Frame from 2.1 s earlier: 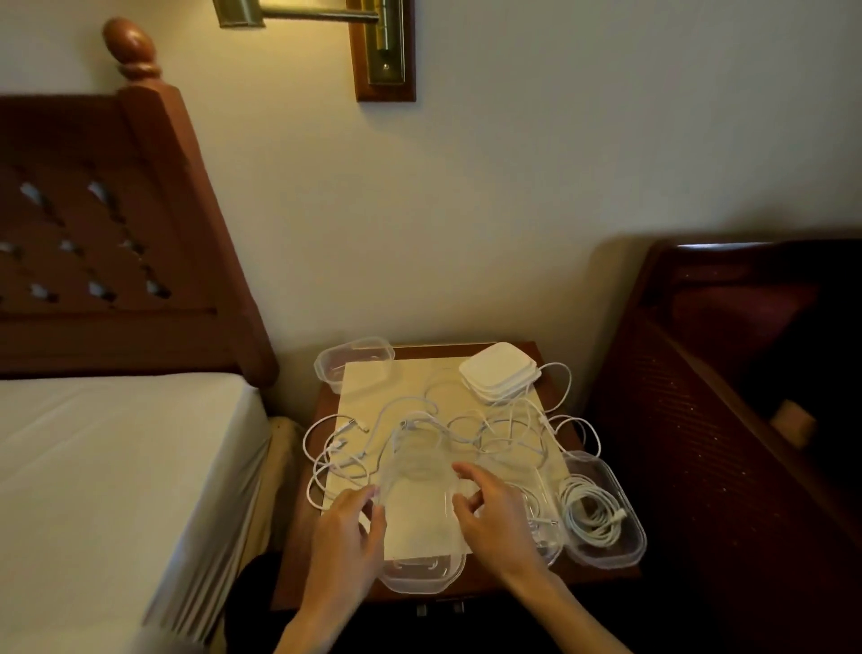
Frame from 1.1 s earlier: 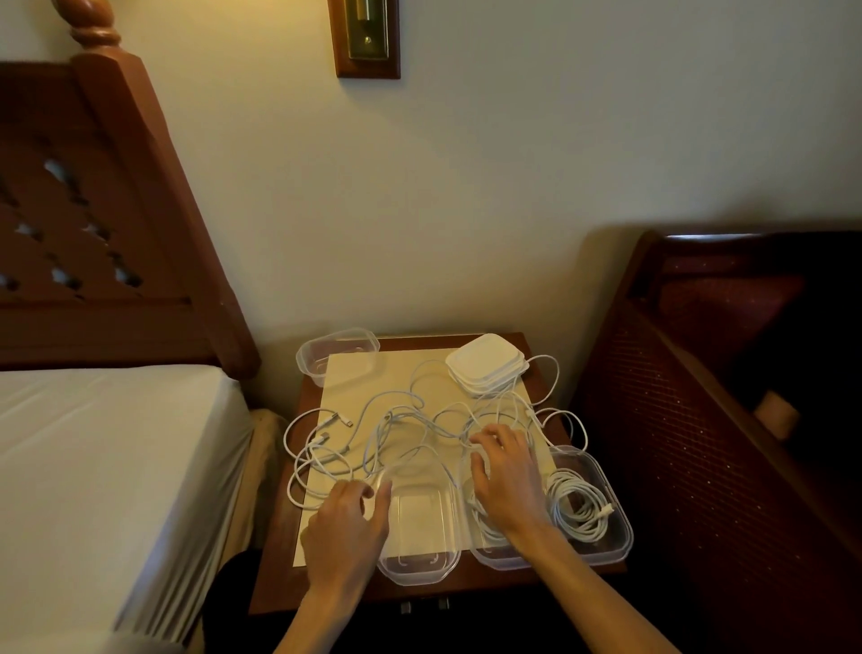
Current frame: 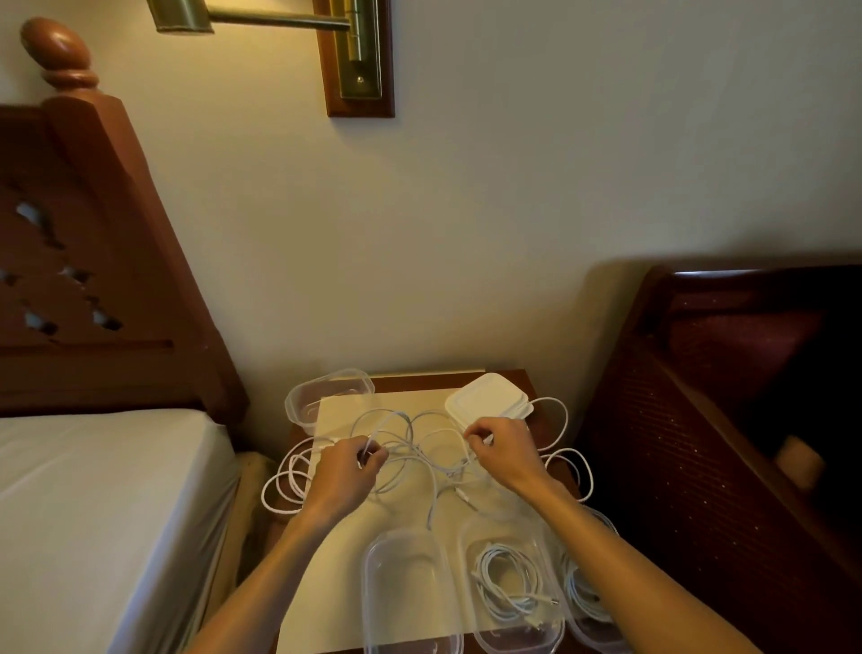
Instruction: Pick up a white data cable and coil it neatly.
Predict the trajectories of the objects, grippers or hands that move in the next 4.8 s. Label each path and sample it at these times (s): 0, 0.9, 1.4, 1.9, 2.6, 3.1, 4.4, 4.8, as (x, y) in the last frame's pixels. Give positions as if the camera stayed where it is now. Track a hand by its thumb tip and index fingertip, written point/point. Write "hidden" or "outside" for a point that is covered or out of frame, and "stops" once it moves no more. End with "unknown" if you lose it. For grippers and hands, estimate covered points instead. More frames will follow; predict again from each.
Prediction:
white data cable: (391, 442) (405, 292) (400, 253) (435, 263) (430, 229) (377, 242) (463, 240) (430, 247)
left hand: (385, 449)/(384, 465) (388, 321)/(386, 298) (308, 202)/(322, 195) (415, 256)/(428, 275) (419, 247)/(431, 243) (269, 192)/(288, 201) (457, 190)/(431, 223) (436, 176)/(424, 224)
right hand: (470, 432)/(463, 433) (441, 291)/(426, 304) (479, 308)/(465, 324) (457, 265)/(448, 295) (451, 217)/(440, 248) (483, 274)/(479, 310) (461, 215)/(433, 254) (462, 205)/(463, 234)

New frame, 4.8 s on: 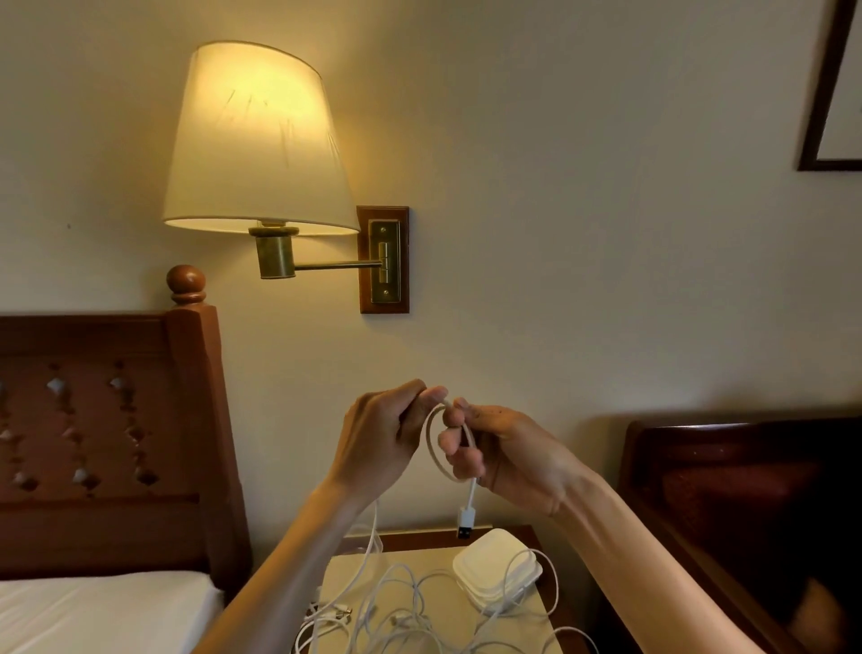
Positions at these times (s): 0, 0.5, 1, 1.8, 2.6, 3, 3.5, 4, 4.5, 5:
white data cable: (436, 425) (488, 354) (450, 422) (435, 411) (465, 409) (454, 409) (462, 363) (458, 409) (439, 410) (477, 362)
left hand: (440, 387)/(432, 412) (402, 474)/(399, 514) (441, 410)/(437, 432) (433, 358)/(447, 386) (473, 435)/(444, 460) (443, 376)/(425, 395) (418, 446)/(416, 485) (437, 430)/(410, 465) (415, 364)/(420, 395) (437, 454)/(440, 493)
right hand: (457, 402)/(457, 424) (516, 334)/(520, 342) (446, 394)/(430, 430) (457, 360)/(445, 379) (457, 367)/(442, 401) (456, 379)/(431, 420) (494, 319)/(498, 336) (453, 369)/(436, 404) (455, 380)/(429, 420) (509, 323)/(512, 338)

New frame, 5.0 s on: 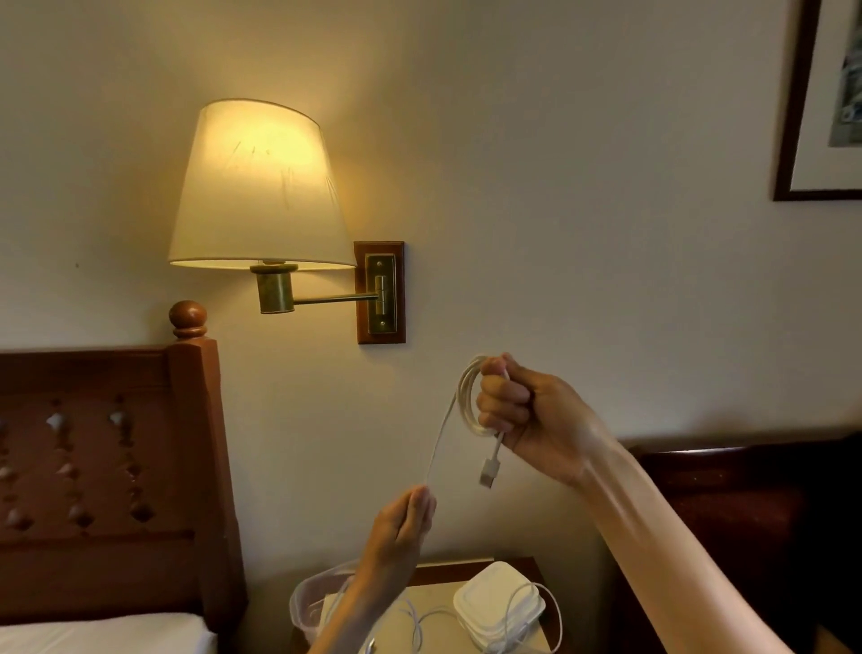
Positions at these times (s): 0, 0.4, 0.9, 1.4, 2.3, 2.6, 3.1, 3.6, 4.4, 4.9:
white data cable: (469, 394) (472, 425) (443, 439) (466, 395) (434, 446) (451, 429) (439, 440) (438, 423) (427, 417) (428, 437)
left hand: (432, 486)/(436, 526) (463, 487)/(431, 520) (430, 384)/(428, 403) (389, 466)/(393, 490) (425, 384)/(424, 421) (418, 451)/(431, 450) (415, 420)/(429, 412) (441, 445)/(450, 437) (409, 365)/(403, 361) (412, 378)/(423, 425)
right hand: (498, 356)/(500, 371) (467, 381)/(454, 412) (459, 403)/(438, 445) (492, 354)/(484, 377) (453, 402)/(456, 445) (470, 385)/(481, 410) (461, 404)/(468, 424) (463, 384)/(462, 406) (440, 377)/(441, 405) (437, 386)/(441, 417)

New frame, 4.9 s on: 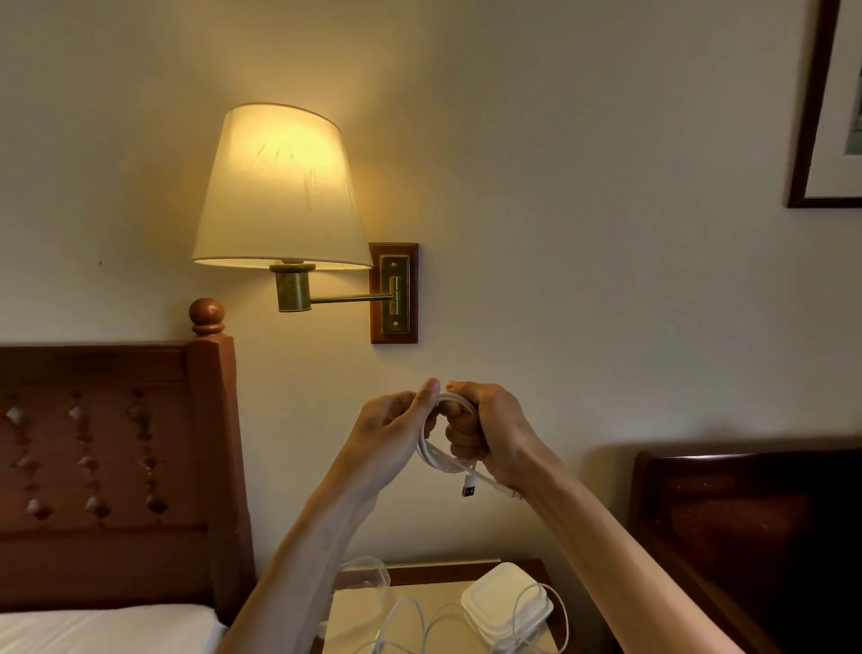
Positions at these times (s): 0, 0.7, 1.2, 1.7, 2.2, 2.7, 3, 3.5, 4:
white data cable: (446, 434) (431, 421) (440, 432) (430, 422) (435, 423) (437, 426) (447, 425) (446, 451) (432, 576)
left hand: (432, 376)/(440, 423) (411, 376)/(420, 421) (419, 391)/(440, 424) (401, 378)/(417, 420) (398, 387)/(420, 417) (396, 399)/(417, 424) (406, 400)/(421, 431) (411, 418)/(414, 459) (404, 522)/(438, 543)
right hand: (455, 384)/(459, 414) (458, 413)/(443, 418) (463, 399)/(459, 403) (444, 452)/(445, 417) (434, 501)/(432, 450) (438, 497)/(432, 482) (493, 450)/(479, 448) (476, 460)/(461, 449) (455, 561)/(438, 572)

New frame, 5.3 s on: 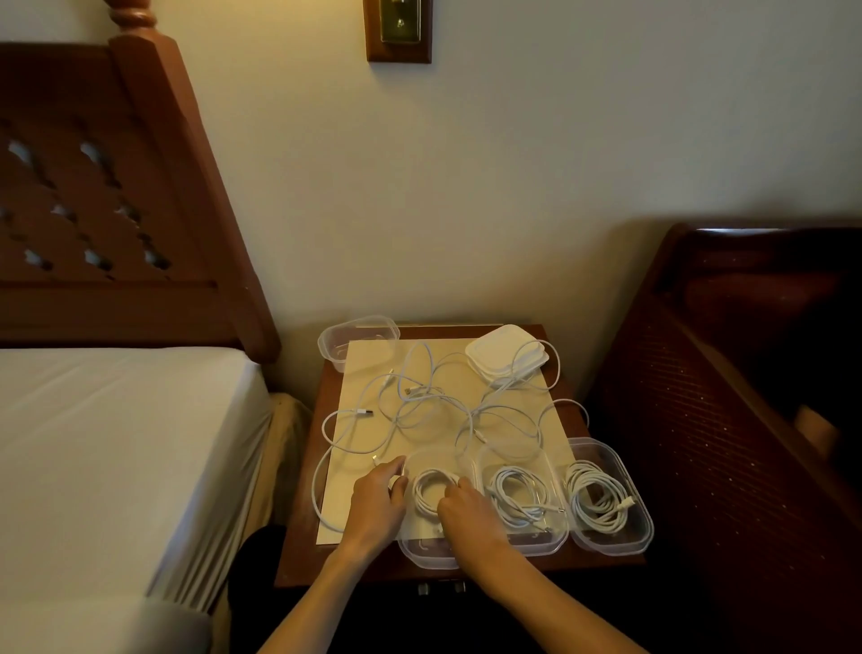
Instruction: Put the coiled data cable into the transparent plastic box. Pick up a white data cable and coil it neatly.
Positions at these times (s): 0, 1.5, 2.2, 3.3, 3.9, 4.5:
white data cable: (432, 495) (443, 476) (443, 476) (443, 476) (443, 476) hidden
white data cable: (492, 411) (460, 229) (464, 184) (414, 241) (414, 255) (501, 161)
left hand: (405, 474)/(413, 454) (425, 235)/(414, 228) (407, 281)/(421, 292) (373, 246)/(383, 225) (354, 272)/(340, 259) (456, 218)/(443, 252)
right hand: (453, 511)/(448, 500) (498, 184)/(486, 216) (509, 59)/(491, 103) (446, 307)/(421, 300) (491, 261)/(476, 269) (574, 113)/(564, 151)

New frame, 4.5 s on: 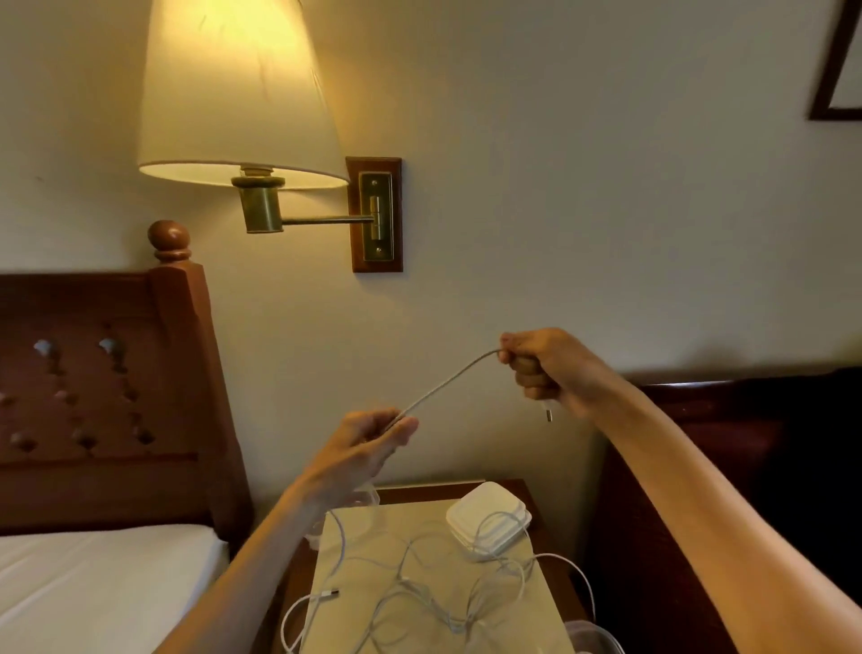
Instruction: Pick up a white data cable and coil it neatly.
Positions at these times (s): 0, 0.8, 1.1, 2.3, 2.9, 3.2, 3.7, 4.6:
white data cable: (448, 379) (452, 382) (435, 360) (406, 327) (404, 324) (384, 325) (405, 318) (427, 364)
left hand: (419, 417)/(409, 445) (457, 419)/(462, 429) (425, 361)/(422, 384) (331, 315)/(345, 308) (394, 338)/(406, 343) (284, 269)/(304, 283) (399, 339)/(409, 343) (417, 379)/(420, 354)
right hand: (505, 333)/(500, 362) (471, 345)/(451, 349) (441, 365)/(431, 372) (467, 344)/(467, 366) (413, 320)/(414, 339) (465, 369)/(462, 395) (422, 311)/(421, 332) (448, 367)/(441, 384)

